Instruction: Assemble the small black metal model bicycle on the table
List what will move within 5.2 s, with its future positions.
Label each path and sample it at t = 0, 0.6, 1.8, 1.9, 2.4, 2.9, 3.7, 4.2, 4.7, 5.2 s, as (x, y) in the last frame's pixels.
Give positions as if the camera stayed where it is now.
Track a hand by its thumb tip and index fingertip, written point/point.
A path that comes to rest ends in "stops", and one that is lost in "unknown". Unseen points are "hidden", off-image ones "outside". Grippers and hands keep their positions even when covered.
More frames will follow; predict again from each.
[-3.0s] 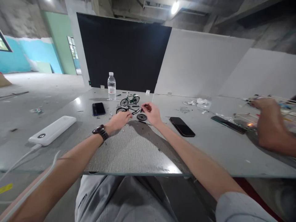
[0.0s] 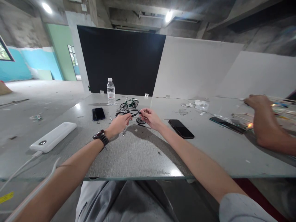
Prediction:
black model bicycle front fork with mudguard: (137, 113) (136, 118) (137, 117) (137, 117) (136, 115) (132, 112) (127, 108) (124, 107) (118, 101) (109, 100)
left hand: (130, 117)/(132, 121) (133, 120)/(134, 124) (137, 121)/(136, 125) (137, 121)/(136, 125) (135, 118)/(135, 120) (133, 115)/(133, 118) (128, 110)/(127, 111) (126, 110)/(126, 111) (119, 105)/(120, 107) (110, 104)/(111, 106)
right hand: (140, 110)/(141, 112) (135, 118)/(138, 116) (135, 115)/(138, 116) (135, 115)/(138, 116) (138, 118)/(141, 119) (143, 117)/(143, 118) (148, 122)/(145, 122) (133, 125)/(127, 123) (140, 120)/(137, 122) (142, 117)/(139, 116)

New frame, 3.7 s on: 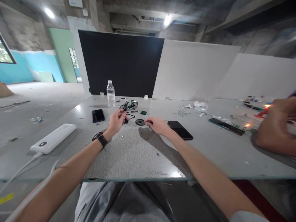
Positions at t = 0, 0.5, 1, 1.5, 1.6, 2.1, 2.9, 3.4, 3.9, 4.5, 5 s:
black model bicycle front fork with mudguard: (126, 110) (123, 109) (118, 103) (109, 102) (108, 103) (113, 103) (116, 103) stops
loose black spoked model wheel: (140, 122) (140, 122) (138, 121) (139, 122) (139, 122) (139, 121) (142, 121) (143, 116) (141, 118) stops
left hand: (127, 112)/(126, 113) (125, 111)/(125, 113) (119, 107)/(119, 109) (110, 105)/(110, 108) (109, 106)/(110, 109) (114, 107)/(115, 109) (116, 108)/(116, 110) stops
right hand: (147, 123)/(144, 124) (132, 126)/(126, 125) (139, 122)/(136, 123) (141, 119)/(139, 118) (142, 120)/(139, 120) (141, 122)/(140, 122) (140, 124)/(143, 120) (147, 116)/(147, 117) (144, 118)/(144, 120) (151, 119)/(150, 120) (153, 117)/(153, 120)

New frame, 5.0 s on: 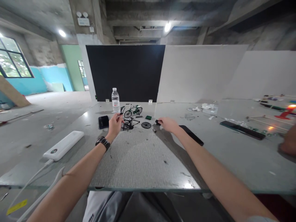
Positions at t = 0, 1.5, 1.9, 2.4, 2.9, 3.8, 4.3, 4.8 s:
black model bicycle front fork with mudguard: (122, 110) (123, 110) (122, 110) (123, 110) (123, 110) (123, 111) (127, 113) (128, 114)
small black model basket: (158, 123) (162, 121) (161, 121) hidden hidden hidden (167, 123) (167, 123)
right hand: (159, 121)/(158, 125) (164, 120)/(162, 120) (163, 122)/(159, 120) (160, 122)/(160, 124) (162, 121)/(163, 123) (161, 123)/(161, 125) (146, 127)/(147, 128) (138, 134)/(139, 133)

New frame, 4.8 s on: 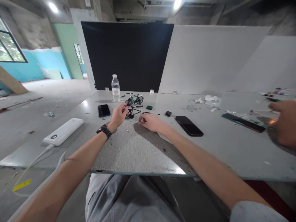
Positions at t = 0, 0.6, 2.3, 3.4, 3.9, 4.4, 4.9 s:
black model bicycle front fork with mudguard: (129, 103) (129, 104) (137, 111) stops
left hand: (128, 107)/(129, 108) (129, 107)/(129, 108) (135, 113)/(135, 115) stops

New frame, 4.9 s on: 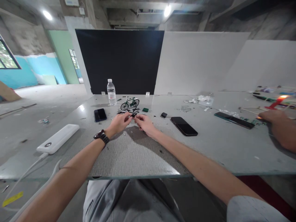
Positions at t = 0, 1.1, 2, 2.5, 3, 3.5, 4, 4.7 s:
left hand: (132, 118)/(132, 118) (131, 116)/(130, 119) (132, 117)/(131, 119) (132, 118)/(131, 121) (132, 119)/(131, 122) (134, 121)/(133, 124) stops
right hand: (132, 116)/(135, 121) (136, 124)/(136, 125) (137, 125)/(133, 125) (137, 125)/(134, 126) (138, 125)/(134, 126) (137, 126)/(135, 128) (135, 127)/(135, 129) (135, 128)/(134, 129)

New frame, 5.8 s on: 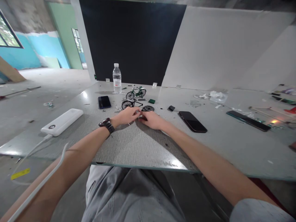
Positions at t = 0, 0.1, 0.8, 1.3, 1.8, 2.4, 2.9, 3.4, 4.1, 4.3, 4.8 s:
left hand: (140, 113)/(141, 116) (141, 113)/(141, 116) (136, 114)/(138, 115) (135, 112)/(136, 113) (133, 110)/(133, 112) (135, 111)/(135, 112) (136, 114)/(137, 113) (138, 112)/(138, 113) (140, 109)/(139, 115) (140, 108)/(140, 114) (140, 106)/(138, 113)
right hand: (139, 119)/(138, 118) (139, 119)/(138, 118) (146, 109)/(143, 112) (142, 115)/(142, 116) (144, 114)/(144, 113) (146, 114)/(145, 114) (143, 115)/(142, 115) (141, 116)/(141, 114) (141, 108)/(141, 104) stops

